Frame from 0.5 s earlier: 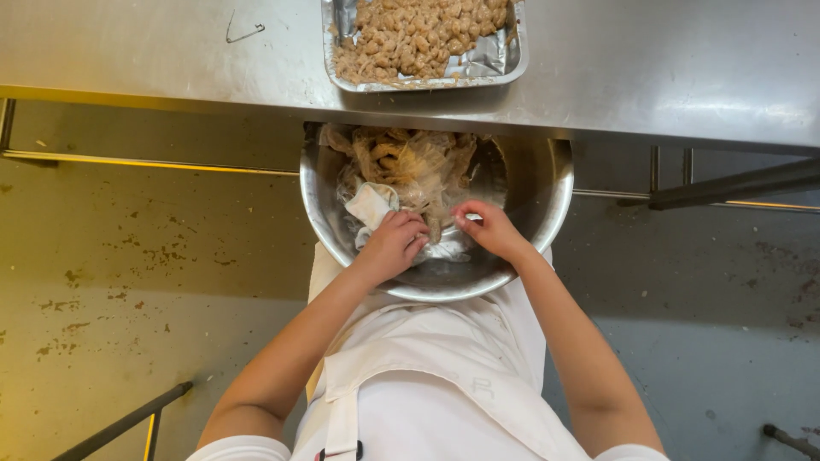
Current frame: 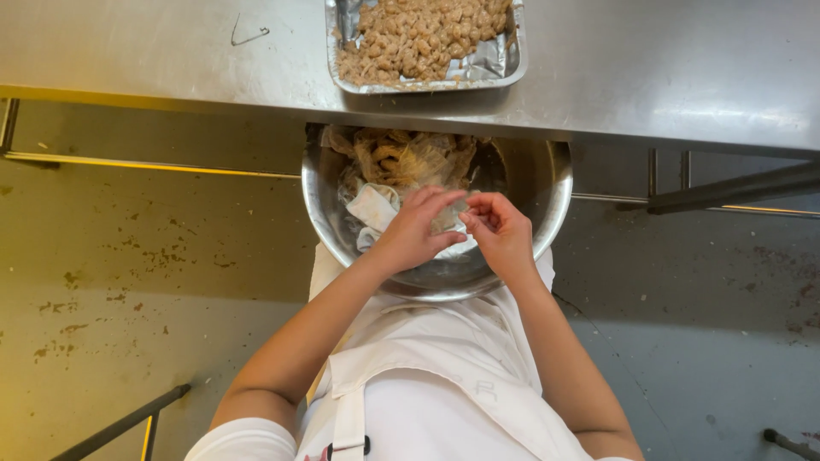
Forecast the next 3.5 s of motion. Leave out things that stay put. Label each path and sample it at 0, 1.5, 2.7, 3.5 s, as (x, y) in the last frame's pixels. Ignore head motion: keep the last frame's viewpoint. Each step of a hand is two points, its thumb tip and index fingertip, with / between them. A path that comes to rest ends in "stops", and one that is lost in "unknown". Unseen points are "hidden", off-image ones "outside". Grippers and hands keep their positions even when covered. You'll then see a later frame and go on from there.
translucent sausage casing: (454, 215) (428, 219) (457, 195) (433, 214)
left hand: (463, 239)/(464, 195) (433, 203)/(439, 221) (434, 194)/(452, 190) (442, 204)/(450, 213)
right hand: (462, 217)/(470, 201) (438, 227)/(433, 241) (462, 192)/(458, 185) (452, 212)/(443, 218)

